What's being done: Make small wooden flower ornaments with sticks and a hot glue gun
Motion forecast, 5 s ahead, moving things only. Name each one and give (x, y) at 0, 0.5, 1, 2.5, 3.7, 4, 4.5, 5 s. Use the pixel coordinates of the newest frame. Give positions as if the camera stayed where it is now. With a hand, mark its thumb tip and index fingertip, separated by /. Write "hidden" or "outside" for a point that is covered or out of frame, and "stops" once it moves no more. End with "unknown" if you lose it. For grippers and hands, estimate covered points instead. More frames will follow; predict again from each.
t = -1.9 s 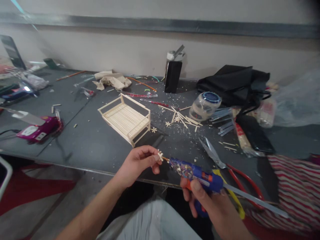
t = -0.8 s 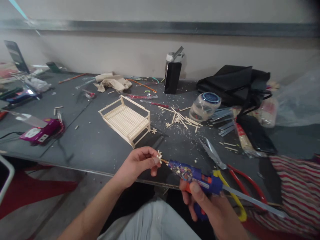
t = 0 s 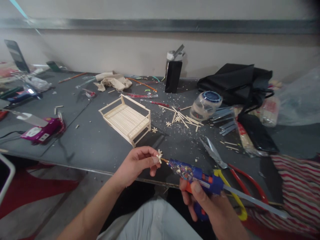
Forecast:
blue hot glue gun: (198, 177) (199, 177) (198, 179) (233, 162) stops
tiny wooden stick piece: hidden hidden hidden (181, 173) (181, 173) (181, 173) (180, 173) (176, 165)
right hand: (192, 180)/(182, 190) (193, 181)/(182, 189) (192, 182)/(183, 191) (195, 179)/(190, 175) (187, 166)/(186, 171) (204, 167)/(201, 162) (185, 173)/(182, 175) (182, 166)/(180, 171)

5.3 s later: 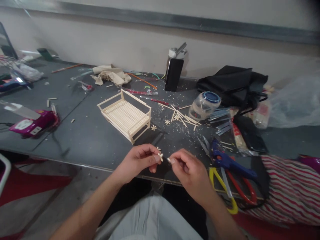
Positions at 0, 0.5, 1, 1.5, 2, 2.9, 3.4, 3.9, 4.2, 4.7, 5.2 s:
blue hot glue gun: (227, 161) (227, 161) (227, 161) (227, 161) (227, 161) (227, 161) (227, 161) (227, 161) (226, 160) (259, 160) (237, 149)
small wooden flower: (161, 156) (161, 160) (162, 160) (162, 161) (161, 160) (172, 163) (173, 171) (169, 171) (165, 165) (150, 157) (154, 155)
left hand: (161, 158)/(160, 158) (161, 159)/(160, 160) (161, 161)/(159, 161) (162, 161)/(160, 162) (162, 161)/(159, 162) (167, 160)/(171, 168) (175, 172)/(172, 174) (170, 170)/(165, 173) (165, 163)/(162, 165) (151, 155)/(151, 156) (155, 155)/(155, 156)
right hand: (174, 159)/(171, 165) (167, 158)/(166, 167) (166, 159)/(166, 168) (167, 160)/(167, 168) (166, 159)/(166, 167) (175, 165)/(172, 167) (180, 174)/(176, 171) (240, 175)/(235, 165) (240, 170)/(240, 155) (270, 170)/(267, 153) (248, 155)/(242, 143)

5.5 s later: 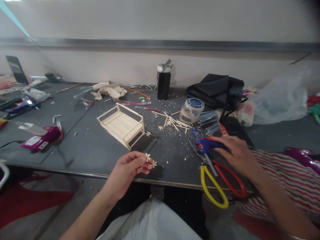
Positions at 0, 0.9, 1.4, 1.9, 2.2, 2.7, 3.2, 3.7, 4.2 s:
blue hot glue gun: (206, 144) (196, 144) stops
small wooden flower: (148, 157) (141, 164) (148, 172) (146, 172) (145, 172) (143, 164) (145, 179) (151, 157) (148, 156)
small wooden flower: (154, 163) (154, 163) (154, 163) (150, 165) hidden hidden hidden (170, 169) (169, 177)
left hand: (147, 157)/(148, 160) (141, 164)/(140, 167) (149, 170)/(148, 174) (146, 170)/(145, 173) (145, 171)/(145, 175) (142, 165)/(142, 167) (144, 177)/(144, 178) (150, 157)/(149, 156) (166, 178)/(168, 183)
right hand: (216, 146)/(210, 138) (202, 147)/(196, 139) (175, 168)/(169, 158) (156, 164)/(152, 167) (159, 165)/(146, 153) (162, 160)/(161, 166) (162, 166)/(159, 168) (170, 174)/(171, 167) (168, 185)/(168, 179)

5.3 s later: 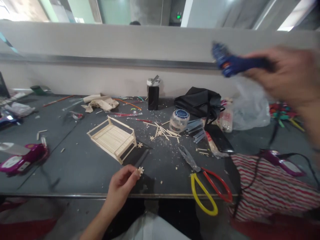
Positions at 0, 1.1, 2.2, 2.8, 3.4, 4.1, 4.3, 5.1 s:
blue hot glue gun: (238, 64) (186, 113) stops
scissors with red and yellow handles: (197, 169) (197, 169) (195, 199) (185, 200) (188, 204) (195, 202) (196, 201) (198, 211)
small wooden flower: (141, 171) (140, 168) (151, 175) (153, 171) (157, 173) (158, 175) (160, 177) (160, 183)
left hand: (139, 171)/(138, 179) (139, 167)/(141, 174) (149, 173)/(150, 183) (153, 172)/(154, 178) (159, 177)/(159, 180) (158, 176)/(159, 183) (159, 177)/(159, 186) (159, 183)/(160, 191)
right hand: (234, 77)/(229, 67) (209, 156)/(203, 149) (200, 215)/(191, 191) (198, 212)/(183, 191) (201, 219)/(185, 195) (210, 213)/(194, 193) (214, 215)/(195, 194) (217, 223)/(195, 202)

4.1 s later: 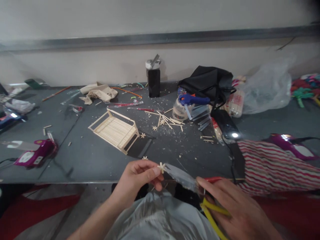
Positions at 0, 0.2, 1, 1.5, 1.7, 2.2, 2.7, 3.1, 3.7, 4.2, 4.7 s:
scissors with red and yellow handles: (198, 188) (198, 187) (200, 196) (195, 192) (196, 193) (196, 196) (196, 197) (194, 194) (193, 175) (186, 170) (192, 185)
small wooden flower: (161, 167) (163, 169) (163, 174) (162, 168) (162, 169) (161, 172) (160, 169) (162, 169) (168, 173) (172, 177) (161, 166)
left hand: (161, 168)/(162, 174) (162, 169)/(163, 176) (162, 174)/(164, 181) (163, 172)/(164, 171) (164, 173)/(164, 172) (162, 177)/(162, 175) (160, 172)/(160, 172) (162, 173)/(162, 174) (163, 179)/(168, 174) (172, 180)/(171, 176) (162, 168)/(161, 171)
right hand: (212, 197)/(197, 180) (215, 198)/(198, 181) (218, 206)/(198, 188) (213, 203)/(196, 184) (213, 205)/(196, 186) (214, 209)/(196, 190) (207, 205)/(196, 188) (208, 205)/(194, 187) (186, 186)/(187, 170) (174, 177)/(178, 161) (197, 189)/(191, 177)

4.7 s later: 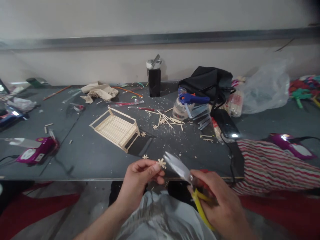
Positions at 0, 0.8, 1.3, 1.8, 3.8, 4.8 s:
scissors with red and yellow handles: (191, 181) (192, 185) (197, 177) (183, 177) (210, 178) (193, 169)
small wooden flower: (162, 163) (161, 164) (149, 155) (147, 151) (147, 151) hidden
small wooden flower: (143, 134) (143, 134) (143, 134) (143, 134) hidden (164, 146)
left hand: (162, 165)/(161, 168) (161, 166)/(161, 168) (148, 157)/(148, 159) (174, 166)/(167, 166) (142, 139)/(150, 129) (167, 152)/(165, 141)
right hand: (197, 186)/(191, 174) (204, 194)/(191, 179) (189, 184)/(187, 176) (180, 186)/(179, 175) (202, 182)/(200, 177) (196, 175)/(192, 161)

